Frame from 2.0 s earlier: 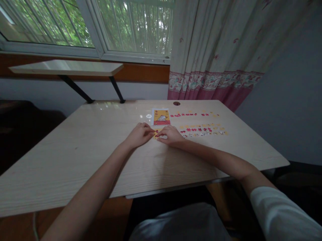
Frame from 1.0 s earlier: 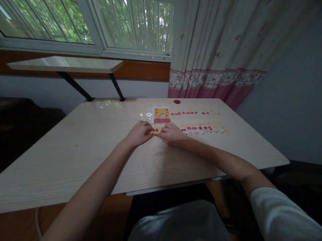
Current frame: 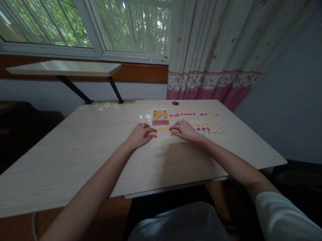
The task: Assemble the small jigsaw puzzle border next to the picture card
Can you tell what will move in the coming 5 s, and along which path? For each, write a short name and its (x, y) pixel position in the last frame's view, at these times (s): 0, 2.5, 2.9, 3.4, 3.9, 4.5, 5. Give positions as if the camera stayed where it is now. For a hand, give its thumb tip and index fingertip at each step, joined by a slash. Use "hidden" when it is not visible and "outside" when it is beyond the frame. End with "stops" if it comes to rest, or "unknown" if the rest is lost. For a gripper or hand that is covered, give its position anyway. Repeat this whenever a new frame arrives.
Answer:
yellow puzzle piece with dark oval mark: (212, 114) hidden hidden (177, 125) (168, 136) (165, 131) (166, 131)
left hand: (154, 135)/(156, 131) (148, 129)/(148, 130) (148, 128)/(148, 130) (156, 131)/(157, 132) (164, 136)/(165, 137) (162, 132)/(161, 133) (164, 131)/(162, 133)
right hand: (171, 133)/(169, 129) (211, 114)/(210, 113) (211, 113)/(211, 114) (176, 124)/(179, 125) (167, 136)/(170, 137) (168, 133)/(168, 132) (168, 133)/(168, 134)

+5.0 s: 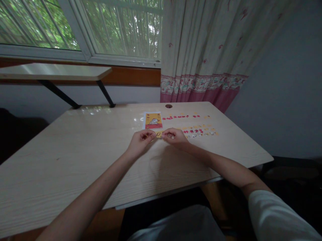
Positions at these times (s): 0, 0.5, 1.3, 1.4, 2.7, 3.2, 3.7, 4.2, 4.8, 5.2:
yellow puzzle piece with dark oval mark: (159, 135) (160, 135) (153, 130) (154, 131) (159, 137) (164, 133) (167, 132) (167, 142) (166, 141) (164, 137)
left hand: (157, 135)/(155, 137) (159, 138)/(157, 138) (153, 132)/(151, 133) (154, 133)/(152, 133) (159, 138)/(158, 140) (158, 137)/(158, 137) (147, 136)/(148, 137) (145, 138)/(147, 136) (145, 139)/(146, 137) (157, 138)/(158, 139)
right hand: (161, 137)/(161, 137) (159, 138)/(161, 139) (172, 128)/(172, 129) (168, 131)/(168, 132) (161, 137)/(162, 135) (166, 135)/(165, 132) (169, 134)/(169, 131) (169, 143)/(169, 141) (169, 143)/(169, 141) (164, 140)/(165, 136)

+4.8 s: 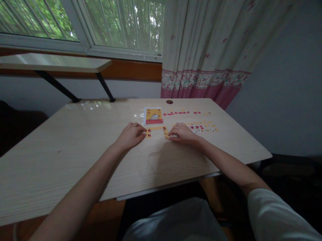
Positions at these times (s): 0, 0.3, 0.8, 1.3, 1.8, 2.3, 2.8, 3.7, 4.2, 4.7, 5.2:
yellow puzzle piece with dark oval mark: (167, 137) (164, 132) (158, 133) (157, 136) (161, 131) (149, 141) stops
left hand: (145, 134)/(147, 132) (157, 133)/(158, 134) (157, 134)/(156, 136) unknown
right hand: (169, 139)/(169, 137) (164, 135)/(165, 132) (161, 135)/(159, 133) (159, 138)/(156, 133) (161, 134)/(161, 129) (151, 143)/(151, 138) (149, 142)/(150, 138) (167, 132)/(166, 129) (168, 131)/(166, 127) (167, 133)/(165, 128) (167, 133)/(165, 128)

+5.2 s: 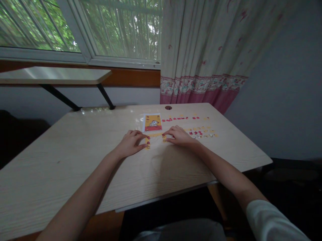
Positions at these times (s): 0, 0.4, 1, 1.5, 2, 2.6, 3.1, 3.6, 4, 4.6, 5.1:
plain yellow puzzle piece: (202, 115) (202, 115) (202, 115) (202, 115) (202, 115) hidden hidden (196, 115) (195, 114) (168, 134) (162, 144)
left hand: (148, 145)/(147, 137) (148, 145)/(148, 137) (147, 144)/(147, 136) (147, 143)/(147, 136) (147, 145)/(146, 135) (147, 145)/(146, 136) (147, 142)/(147, 137) (146, 142)/(147, 137) (146, 142)/(147, 136) (153, 140)/(154, 140) (162, 147)/(162, 150)
right hand: (166, 140)/(164, 134) (166, 140)/(164, 134) (167, 139)/(164, 134) (167, 138)/(164, 134) (166, 138)/(164, 134) (191, 115)/(190, 115) (197, 114)/(197, 115) (196, 116)/(196, 116) (196, 116)/(197, 116) (169, 132)/(167, 132) (162, 142)/(161, 139)

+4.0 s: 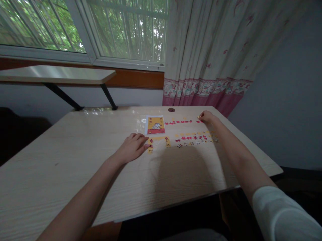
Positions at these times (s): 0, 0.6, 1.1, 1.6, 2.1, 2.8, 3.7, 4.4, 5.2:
plain yellow puzzle piece: (199, 118) (173, 138) (167, 150) (164, 149) (165, 147) (159, 152) (162, 152) (165, 150) (165, 149)
left hand: (149, 145)/(149, 139) (156, 143)/(157, 143) (166, 151)/(165, 154) (163, 146)/(161, 149) (166, 150)/(165, 140) (148, 147)/(151, 143) (162, 149)/(161, 149) (165, 148)/(159, 149) (165, 149)/(160, 148)
right hand: (200, 119)/(200, 120) (173, 136)/(171, 135) (166, 146)/(165, 143) (166, 149)/(165, 148) (164, 151)/(162, 146) (159, 154)/(160, 150) (164, 152)/(162, 148) (165, 149)/(165, 146) (165, 151)/(165, 147)

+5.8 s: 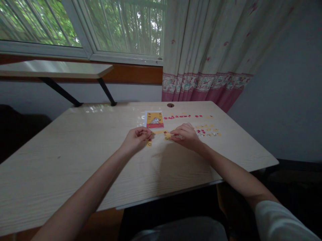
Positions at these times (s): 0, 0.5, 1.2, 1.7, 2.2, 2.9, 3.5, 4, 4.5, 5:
plain yellow puzzle piece: (168, 136) (169, 145) (170, 150) (170, 150) (171, 151) (169, 148) stops
yellow puzzle piece with red spot: (211, 116) (211, 116) (211, 116) (211, 116) (211, 116) (211, 116) (211, 116) (209, 118) (207, 119) (206, 120)
left hand: (153, 134)/(151, 134) (144, 133)/(144, 132) (143, 134)/(143, 133) (142, 133)/(143, 133) (143, 133)/(144, 133) (143, 134)/(144, 134) stops
right hand: (169, 139)/(170, 135) (171, 145)/(169, 144) (171, 151)/(173, 149) (173, 151)/(172, 151) (172, 151)/(172, 149) (170, 149)/(169, 150) (174, 141)/(172, 142) (198, 119)/(196, 119) unknown

